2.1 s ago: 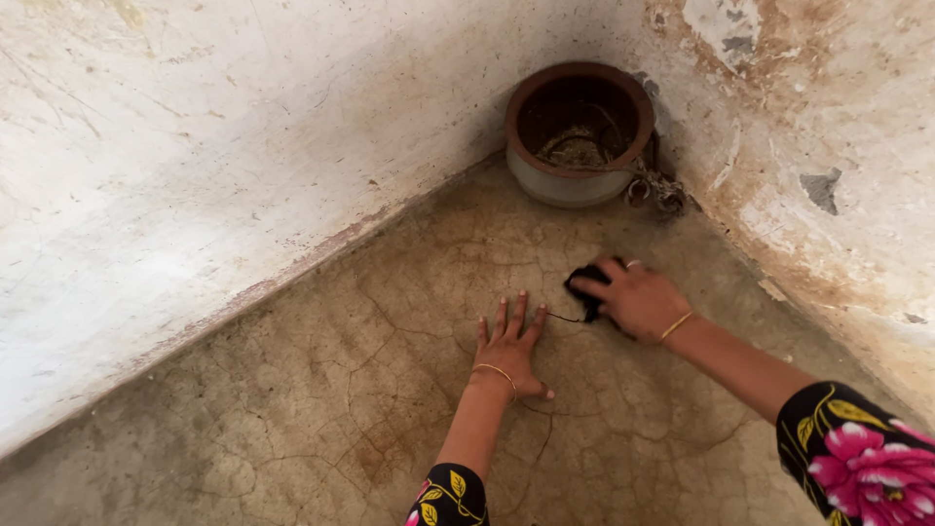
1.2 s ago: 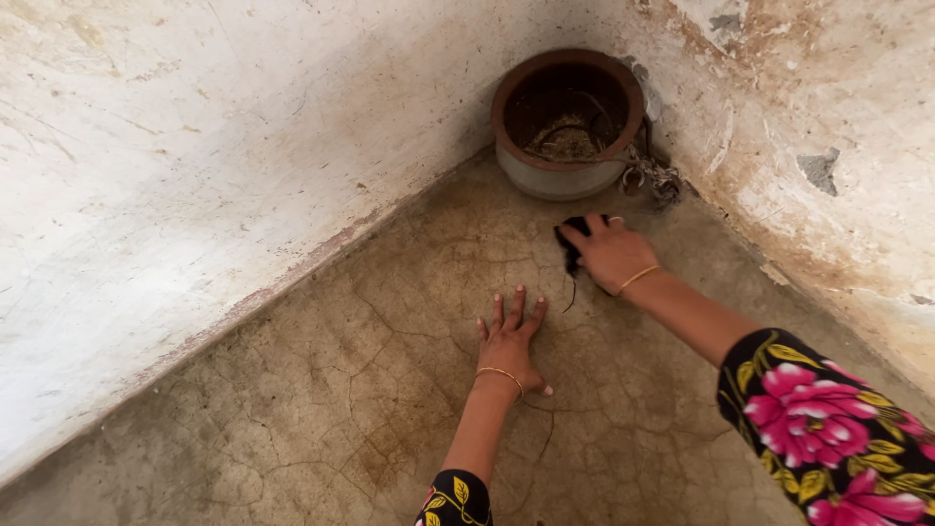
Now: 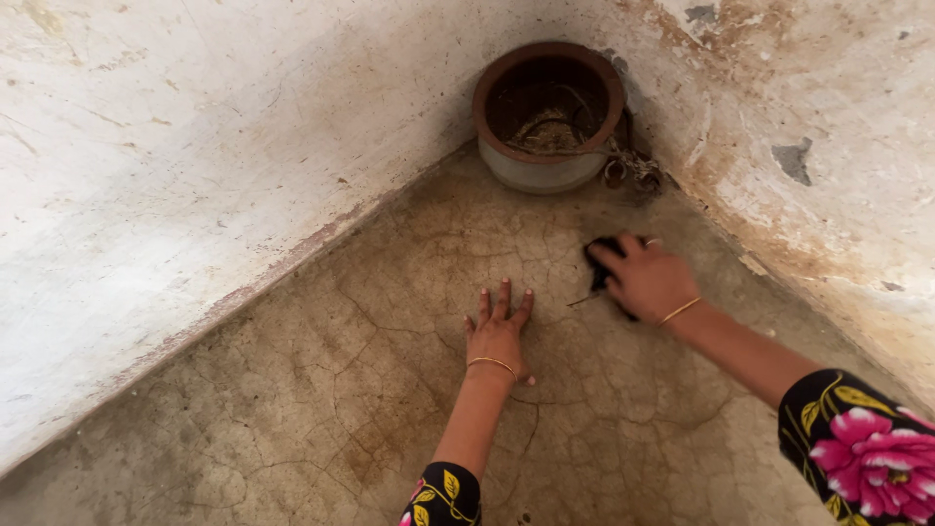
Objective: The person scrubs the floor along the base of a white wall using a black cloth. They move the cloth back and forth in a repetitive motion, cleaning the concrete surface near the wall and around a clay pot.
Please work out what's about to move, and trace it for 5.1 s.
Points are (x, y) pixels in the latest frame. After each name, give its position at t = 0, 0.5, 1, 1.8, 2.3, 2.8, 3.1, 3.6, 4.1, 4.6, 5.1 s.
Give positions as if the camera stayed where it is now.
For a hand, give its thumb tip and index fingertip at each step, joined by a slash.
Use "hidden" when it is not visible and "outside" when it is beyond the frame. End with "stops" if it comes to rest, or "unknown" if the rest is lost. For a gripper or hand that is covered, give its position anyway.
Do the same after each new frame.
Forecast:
black cloth: (608, 266) (614, 271) (645, 223) (676, 242) (604, 271) (564, 228) (537, 240) (630, 259) (598, 269) (595, 254) (700, 269)
right hand: (610, 285)/(595, 248) (614, 289)/(597, 253) (641, 232)/(630, 199) (663, 237)/(678, 204) (611, 286)/(585, 252) (571, 232)/(568, 199) (547, 261)/(530, 226) (629, 273)/(616, 233) (581, 308)/(580, 266) (589, 280)/(577, 247) (691, 256)/(710, 233)

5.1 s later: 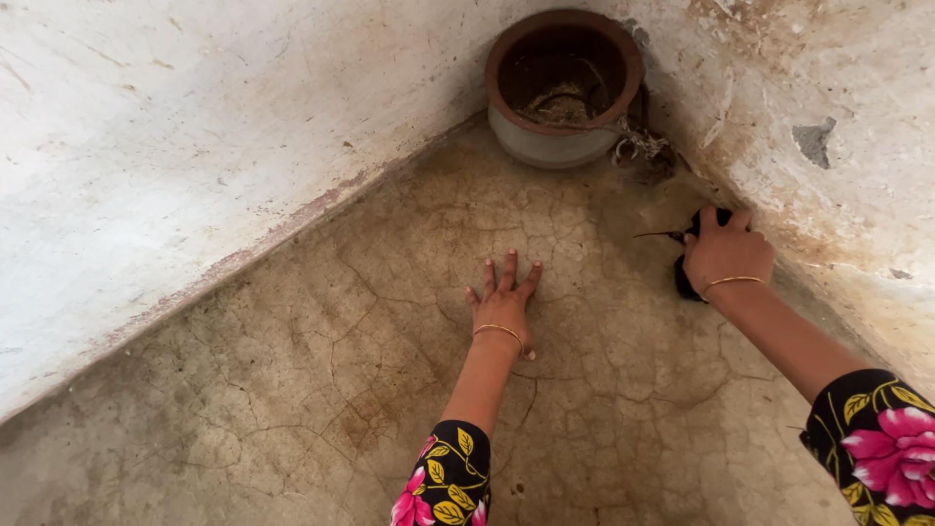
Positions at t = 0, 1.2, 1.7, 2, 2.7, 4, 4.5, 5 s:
black cloth: (697, 250) (600, 259) (640, 276) (572, 276) (510, 314) (562, 252) (508, 313) (574, 249)
left hand: (528, 358)/(538, 263) (530, 358)/(540, 262) (535, 362)/(497, 273) (477, 338)/(441, 273) (465, 345)/(429, 279) (467, 346)/(430, 280) (468, 345)/(433, 278) (453, 365)/(438, 280)
right hand: (689, 236)/(708, 214) (594, 294)/(601, 241) (626, 261)/(639, 234) (597, 280)/(572, 278) (517, 381)/(489, 345) (561, 287)/(556, 256) (525, 345)/(486, 330) (559, 292)/(555, 245)

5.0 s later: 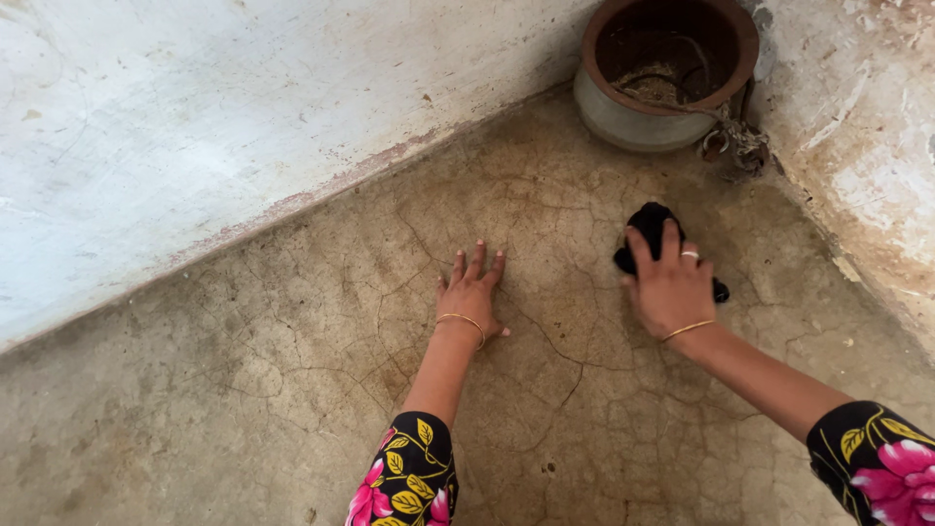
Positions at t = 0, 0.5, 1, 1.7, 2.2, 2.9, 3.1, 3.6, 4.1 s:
black cloth: (653, 241) (567, 281) (674, 239) (680, 231) (579, 302) (617, 264) (577, 297) (654, 235) (594, 264)
left hand: (503, 337)/(502, 250) (500, 332)/(498, 249) (503, 335)/(502, 252) (501, 334)/(500, 251) (499, 331)/(497, 253) (547, 348)/(505, 255) stops
right hand: (627, 283)/(632, 234) (588, 314)/(548, 288) (653, 274)/(657, 221) (694, 266)/(658, 222) (612, 336)/(560, 309) (612, 311)/(597, 270) (599, 324)/(558, 305) (645, 272)/(636, 232) (614, 296)/(585, 265)

